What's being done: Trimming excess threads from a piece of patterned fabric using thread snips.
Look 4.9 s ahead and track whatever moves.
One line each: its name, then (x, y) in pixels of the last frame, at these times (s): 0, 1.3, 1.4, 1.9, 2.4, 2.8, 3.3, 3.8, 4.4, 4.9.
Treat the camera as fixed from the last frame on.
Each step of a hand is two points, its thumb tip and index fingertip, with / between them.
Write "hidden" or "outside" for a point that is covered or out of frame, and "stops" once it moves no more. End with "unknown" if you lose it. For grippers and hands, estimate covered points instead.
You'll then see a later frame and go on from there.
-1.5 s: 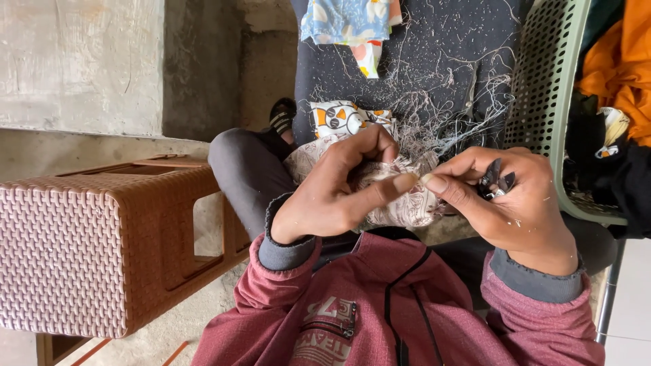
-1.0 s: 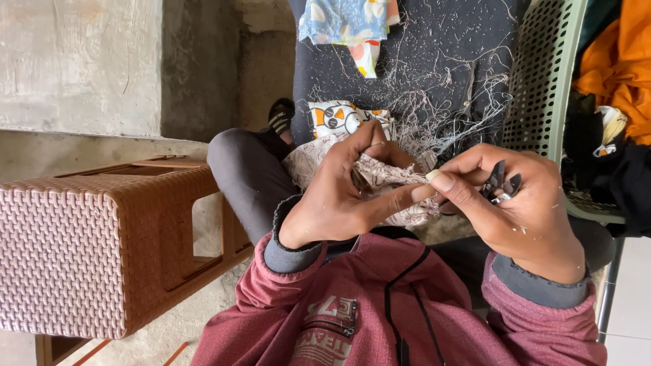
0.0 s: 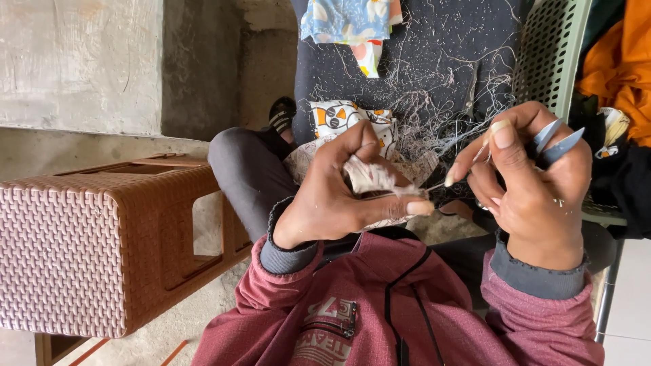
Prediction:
cream and maroon patterned fabric: (381, 183) (373, 189) (374, 188) (391, 195) (393, 183) (391, 198) (402, 206) (400, 195) (399, 191) (400, 197)
black-bladed thread snips: (551, 147) (625, 113) (555, 127) (485, 170) (512, 184) (474, 183) (490, 190) (478, 186) (477, 196) (493, 190)
left hand: (419, 211)/(358, 170) (374, 207)/(381, 191) (368, 201)/(383, 188) (385, 184)/(383, 187) (367, 140)/(320, 182) (398, 160)/(340, 191) (411, 201)/(409, 198) (396, 177)/(348, 204) (399, 176)/(346, 206) (395, 173)/(336, 202)
right hand: (498, 128)/(490, 141) (548, 77)/(534, 86) (478, 126)/(501, 88) (437, 204)/(430, 193) (451, 193)/(499, 214) (409, 193)/(411, 168) (427, 176)/(424, 182) (494, 177)/(431, 139) (420, 204)/(424, 164) (429, 199)/(428, 198)

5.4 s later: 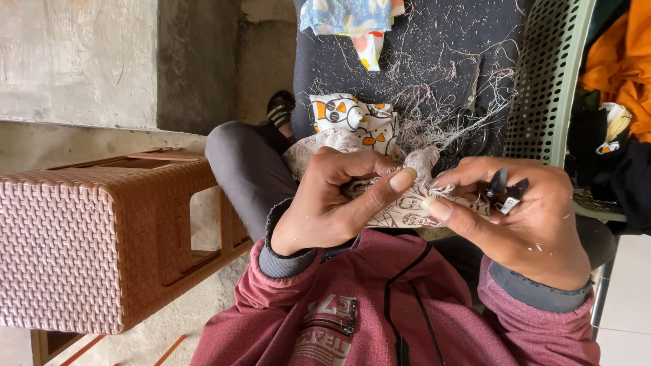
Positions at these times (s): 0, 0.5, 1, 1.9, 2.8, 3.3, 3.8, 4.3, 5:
cream and maroon patterned fabric: (405, 203) (400, 190) (397, 179) (405, 184) (401, 185) (393, 183) (388, 181) (389, 175) (381, 173)
black-bladed thread snips: (505, 194) (499, 191) (486, 186) (489, 185) (521, 162) (553, 136) (489, 166) (496, 165) (642, 126)
left hand: (406, 178)/(392, 199) (422, 207)/(399, 211) (416, 186)/(396, 201) (407, 161)/(388, 187) (396, 150)/(370, 186) (428, 207)/(432, 190) (412, 194)/(416, 175) (419, 180)/(393, 194) (407, 200)/(411, 180)
right hand: (432, 207)/(437, 184) (441, 174)/(436, 181) (440, 168)/(436, 163) (413, 193)/(418, 150) (479, 129)/(468, 140) (500, 106)/(495, 123) (432, 182)/(428, 157) (424, 161)/(484, 187) (573, 70)/(609, 130)

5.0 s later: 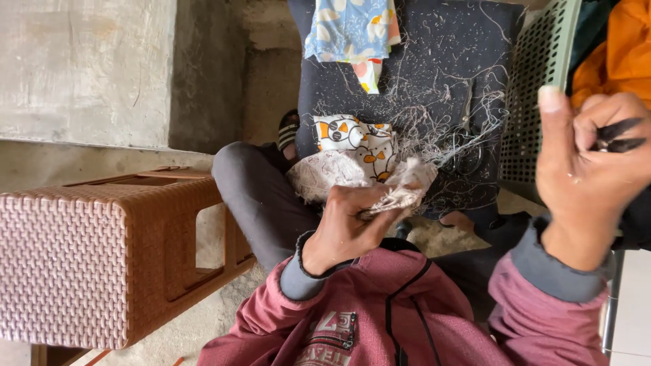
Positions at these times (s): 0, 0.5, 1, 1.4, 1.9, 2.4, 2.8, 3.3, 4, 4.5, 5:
cream and maroon patterned fabric: (381, 183) (395, 206) (408, 191) (416, 140) (410, 132) (376, 112) (370, 98) (365, 93) (356, 88) (356, 88) (362, 91)
black-bladed thread snips: (614, 137) (468, 191) (529, 191) (542, 174) (560, 154) (502, 158) (493, 149) (494, 133) (444, 144) (436, 143) (442, 128)
left hand: (406, 209)/(410, 190) (403, 196)/(378, 213) (405, 151)/(390, 172) (463, 178)/(406, 133) (404, 76)/(357, 44) (395, 65)/(344, 54) (399, 81)/(346, 64) (403, 117)/(348, 54) (405, 122)/(349, 70) (402, 118)/(345, 70) (406, 122)/(355, 75)
right hand: (551, 90)/(587, 142) (420, 235)/(407, 195) (454, 202)/(454, 199) (467, 163)/(478, 144) (516, 145)/(521, 171) (432, 153)/(436, 172) (415, 141)/(428, 134) (545, 128)/(470, 71) (456, 151)/(458, 111) (450, 149)/(450, 113) (450, 129)/(458, 93)

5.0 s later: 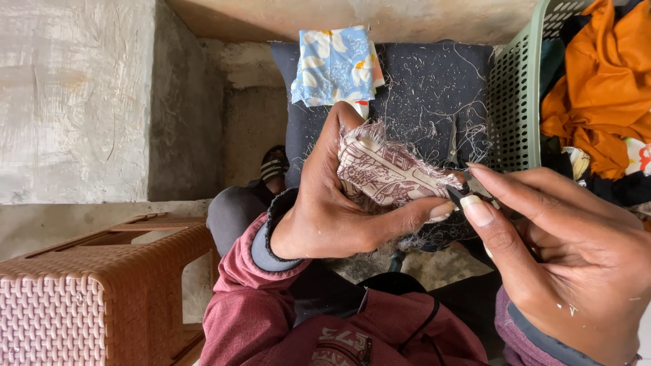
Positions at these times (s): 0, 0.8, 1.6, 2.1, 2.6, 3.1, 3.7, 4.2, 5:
cream and maroon patterned fabric: (389, 175) (390, 176) (399, 188) (406, 185) (408, 183) (391, 177) (388, 175) (406, 178) (439, 212)
black-bladed thread snips: (463, 195) (524, 208) (507, 213) (513, 213) (514, 216) (514, 202) (513, 217) (517, 208) (537, 197)
left hand: (438, 205)/(382, 161) (444, 217)/(389, 164) (445, 239)/(410, 173) (446, 230)/(418, 160) (444, 215)/(406, 160) (434, 223)/(386, 147) (426, 191)/(387, 120) (419, 145)/(365, 128) (444, 192)/(455, 191)
right hand: (471, 197)/(476, 161) (527, 186)/(530, 160) (454, 216)/(451, 213) (464, 200)/(466, 209) (470, 205)/(482, 186) (486, 221)/(488, 173) (460, 212)/(467, 208) (464, 207)/(477, 189) (480, 190)/(486, 190)

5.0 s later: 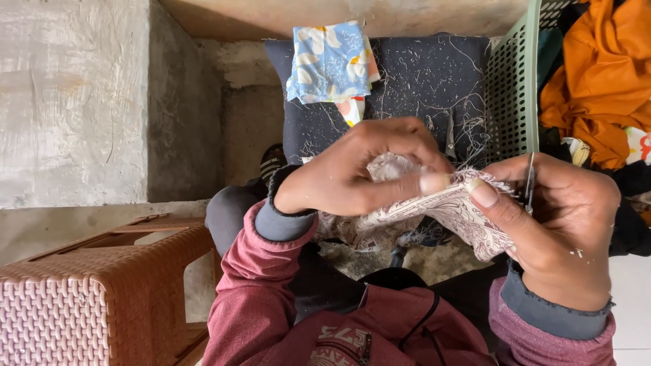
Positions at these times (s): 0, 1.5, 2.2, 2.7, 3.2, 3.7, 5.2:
cream and maroon patterned fabric: (432, 205) (410, 187) (414, 187) (419, 192) (419, 195) (418, 199) (423, 211)
black-bladed thread snips: (530, 188) (466, 197) (453, 192) (449, 193) (455, 202) (491, 212) (522, 209)
left hand: (435, 185)/(447, 184) (448, 201)/(396, 180) (450, 203)/(410, 182) (446, 211)/(418, 184) (446, 217)/(421, 183) (443, 226)/(419, 192) (446, 247)/(421, 203)
right hand: (473, 183)/(479, 183) (476, 188)/(470, 158) (462, 187)/(460, 156) (459, 187)/(450, 163) (467, 196)/(456, 167) (440, 213)/(442, 203) (471, 198)/(467, 206)

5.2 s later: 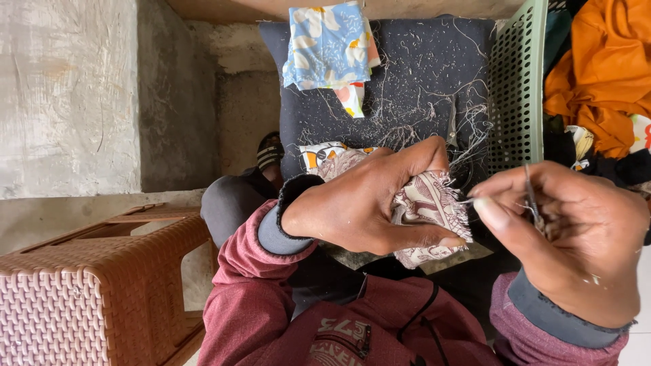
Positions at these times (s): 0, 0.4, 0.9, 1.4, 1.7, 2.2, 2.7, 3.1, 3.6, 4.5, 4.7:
black-bladed thread snips: (534, 203) (465, 197) (459, 197) (458, 196) (462, 197) (458, 196) (503, 204) (498, 220) (515, 214) (462, 203) (460, 202)
left hand: (454, 243)/(427, 197) (456, 233)/(430, 191) (458, 231)/(430, 191) (458, 232)/(437, 191) (458, 233)/(437, 193) (458, 234)/(444, 191) (456, 231)/(440, 185) (454, 233)/(446, 192) (462, 236)/(450, 190) (455, 224)/(431, 176) (454, 221)/(427, 178)
right hand: (480, 191)/(475, 199) (480, 206)/(461, 171) (472, 202)/(456, 168) (471, 198)/(457, 171) (475, 199)/(459, 167) (470, 198)/(460, 171) (473, 213)/(479, 176) (455, 194)/(456, 199) (479, 192)/(473, 196) (472, 214)/(466, 177) (471, 208)/(466, 176)

